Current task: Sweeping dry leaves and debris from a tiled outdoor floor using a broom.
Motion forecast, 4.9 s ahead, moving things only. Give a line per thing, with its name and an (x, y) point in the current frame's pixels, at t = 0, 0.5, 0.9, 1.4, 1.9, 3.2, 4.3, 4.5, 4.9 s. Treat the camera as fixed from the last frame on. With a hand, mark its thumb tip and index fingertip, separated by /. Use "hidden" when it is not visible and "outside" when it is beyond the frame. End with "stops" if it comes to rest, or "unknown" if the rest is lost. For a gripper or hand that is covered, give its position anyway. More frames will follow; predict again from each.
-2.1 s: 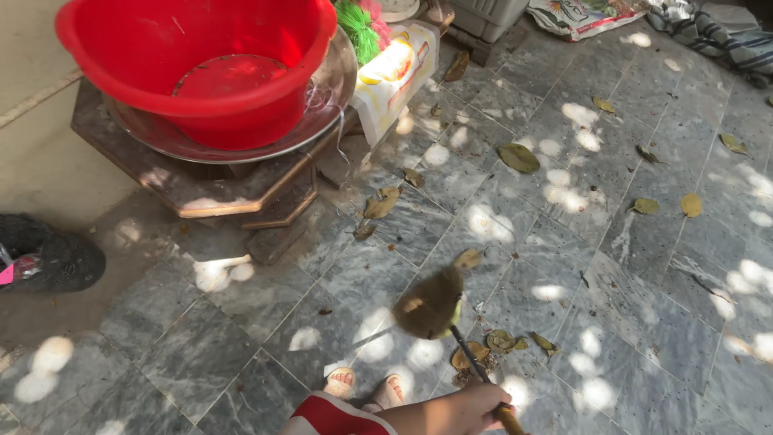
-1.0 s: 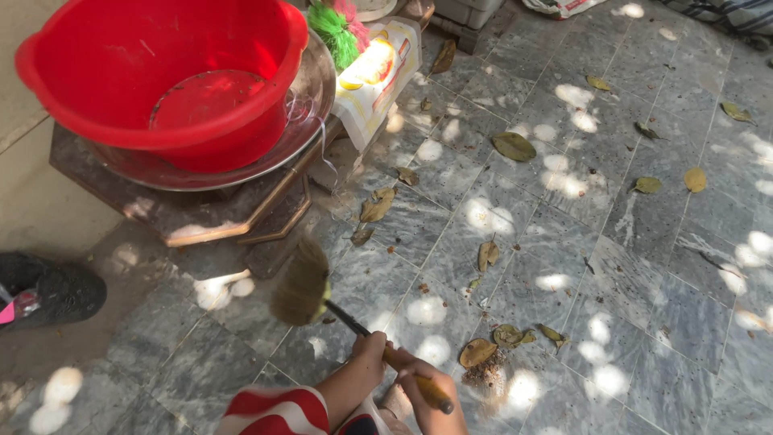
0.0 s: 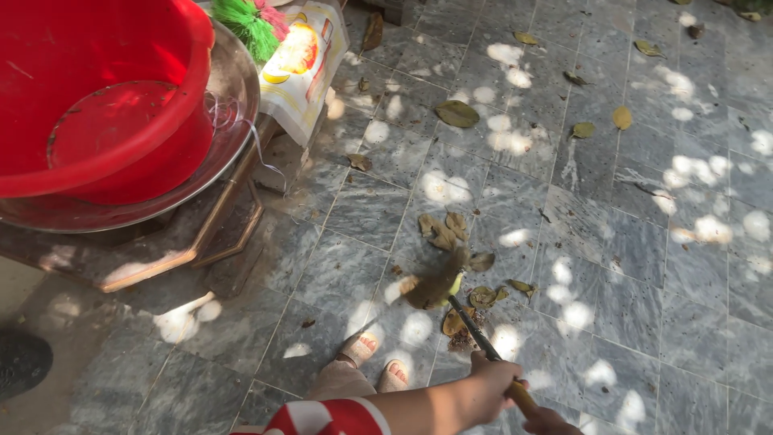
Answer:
straw broom with yellow and black handle: (473, 331) (412, 326) (367, 331) (447, 332) (526, 355) (466, 358) (471, 349) (410, 334) (412, 324)
pile of dry leaves and debris: (481, 302) (522, 301) stops
tan dry leaf: (432, 228) (509, 227) stops
left hand: (518, 370)/(498, 358) (453, 344)/(435, 344) (395, 334)/(388, 335) (475, 343)/(473, 345) (562, 378)/(534, 366) (479, 380)/(477, 383) (516, 374)/(500, 368) (428, 342)/(419, 341) (422, 341)/(424, 343)
right hand: (530, 415)/(524, 405) (545, 400)/(526, 400) (449, 388)/(439, 391) (527, 390)/(512, 386) outside outside outside/(596, 430) (520, 400)/(504, 392) (477, 388)/(476, 396)

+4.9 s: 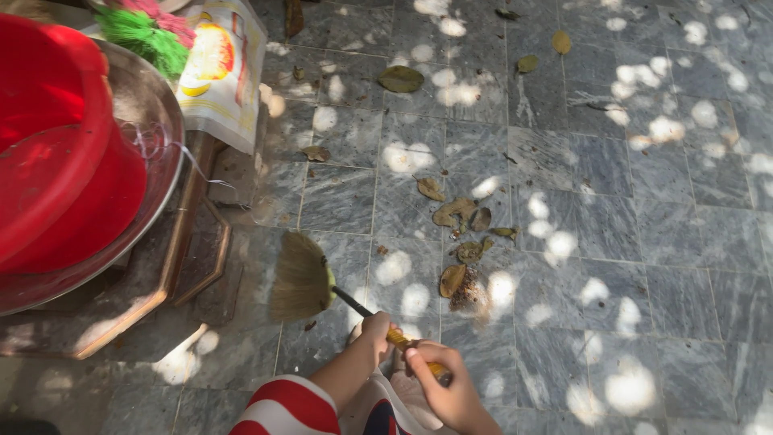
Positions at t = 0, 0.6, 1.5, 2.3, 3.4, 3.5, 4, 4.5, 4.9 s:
straw broom with yellow and black handle: (359, 308) (441, 302) (418, 311) (429, 302) (515, 337) (513, 340) (420, 305) (446, 288) (500, 299)
pile of dry leaves and debris: (466, 245) (466, 245) (466, 245) (466, 245) (479, 231) (478, 232) (479, 226) (479, 226) (494, 211)
left hand: (387, 318)/(389, 319) (462, 323)/(459, 323) (457, 326)/(436, 321) (451, 323)/(453, 323) (549, 365)/(534, 359) (550, 365)/(527, 353) (456, 319)/(436, 324) (463, 318)/(461, 316) (521, 325)/(515, 322)
right hand: (411, 357)/(412, 365) (461, 362)/(460, 368) (553, 378)/(517, 386) (482, 351)/(468, 363) outside outside (531, 382)/(503, 379) (461, 346)/(446, 357) (540, 384)/(521, 394)

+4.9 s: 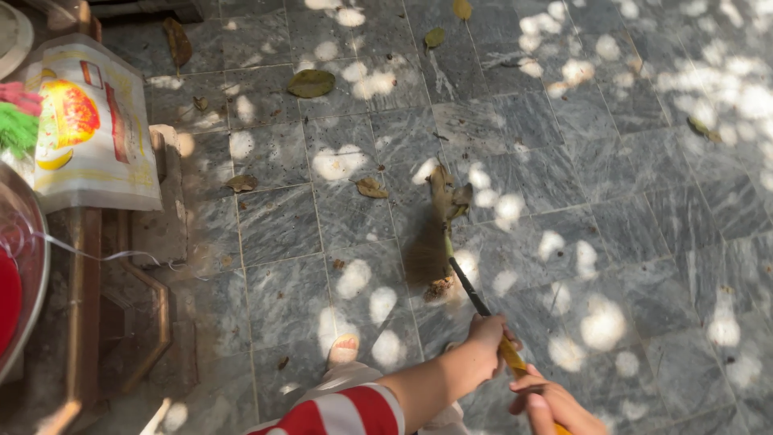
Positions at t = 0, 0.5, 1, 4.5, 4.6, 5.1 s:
straw broom with yellow and black handle: (477, 302) (543, 307) (554, 320) (556, 301) (549, 292) (559, 262)
pile of dry leaves and debris: (449, 208) (492, 228) (492, 228) (492, 228) (492, 228) (468, 209)
left hand: (503, 318)/(496, 317) (585, 301)/(582, 304) (587, 292)/(573, 300) (586, 290)/(586, 293) (575, 285)/(571, 287) (607, 263)/(590, 266)
right hand: (539, 391)/(522, 405) outside (726, 269)/(737, 304) (658, 318)/(644, 321) (660, 329)/(657, 332) unknown

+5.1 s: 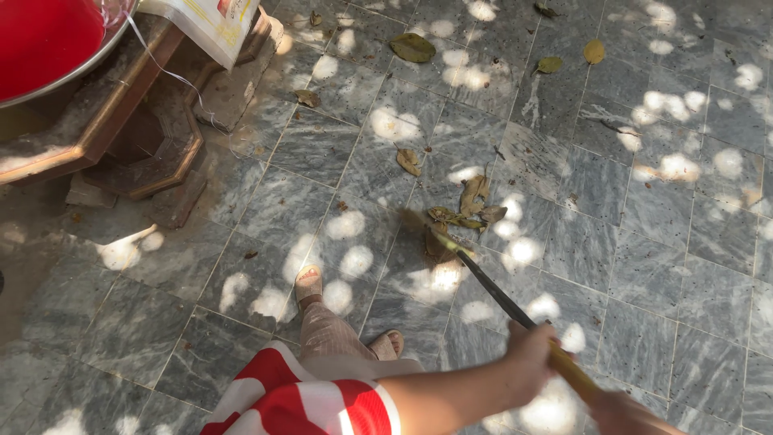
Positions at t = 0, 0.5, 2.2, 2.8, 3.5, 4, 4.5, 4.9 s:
straw broom with yellow and black handle: (510, 307) (508, 368) hidden (478, 366) (468, 259) (453, 277) (421, 297) (413, 246)
pile of dry leaves and debris: (460, 217) (462, 231) (462, 231) (462, 231) (474, 196) (454, 134) stops
left hand: (552, 332)/(537, 328) (573, 384)/(566, 391) unknown

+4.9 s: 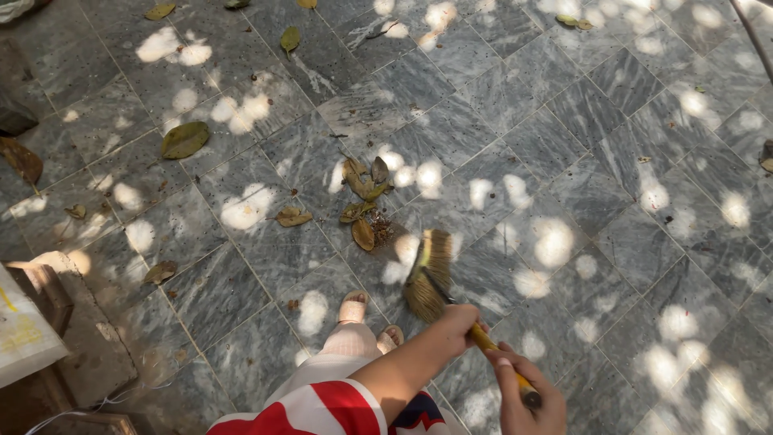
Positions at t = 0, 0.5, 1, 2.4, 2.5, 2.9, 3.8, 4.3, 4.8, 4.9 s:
straw broom with yellow and black handle: (449, 302) (397, 254) (444, 293) (367, 232) (371, 237) (404, 317) (345, 205) (330, 163) (362, 250) (359, 255)
pile of dry leaves and debris: (366, 203) (348, 186) (326, 170) (312, 152) (307, 152) (357, 191) (357, 191) (325, 141) (296, 106) (296, 106)
left hand: (479, 318)/(480, 316) (429, 273)/(430, 275) (505, 333)/(494, 331) (405, 262)/(406, 266) (414, 270)/(414, 275) (440, 339)/(442, 348) (375, 224)/(378, 228) (375, 197)/(377, 213) (401, 278)/(400, 292) (399, 285)/(396, 292)
right hand: (504, 361)/(491, 355) (457, 317)/(439, 311) (489, 338)/(475, 337) (395, 281)/(378, 281) (404, 300)/(397, 294) (387, 341)/(401, 347) (319, 178)/(324, 181) (315, 135)/(311, 140) (329, 203)/(333, 213) (323, 192)/(326, 205)

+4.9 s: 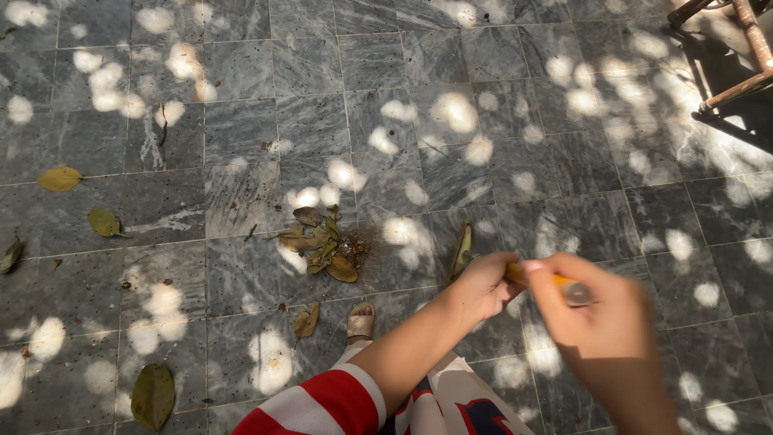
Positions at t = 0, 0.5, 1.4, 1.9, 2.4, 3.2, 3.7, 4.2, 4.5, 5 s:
straw broom with yellow and black handle: (512, 271) (420, 257) (496, 276) (472, 263) (418, 251) (494, 258) (510, 278) (432, 274) (425, 262) (536, 265)
pile of dry leaves and debris: (322, 244) (322, 244) (322, 244) (322, 244) (331, 259) (311, 267) (311, 267) (311, 267) (319, 273) (316, 268)
left hand: (512, 253)/(514, 259) (426, 242)/(431, 247) (507, 253)/(516, 262) (471, 244)/(477, 250) (414, 235)/(419, 236) (523, 234)/(530, 243) (509, 260)/(514, 264) (444, 258)/(447, 261) (442, 240)/(445, 246) (560, 241)/(566, 247)
right hand: (539, 266)/(533, 271) (464, 255)/(451, 260) (578, 282)/(560, 284) (493, 273)/(488, 268) (453, 250)/(442, 251) (658, 261)/(632, 272) (540, 283)/(538, 278) (503, 283)/(490, 278) (533, 270)/(511, 267) (730, 259)/(703, 267)

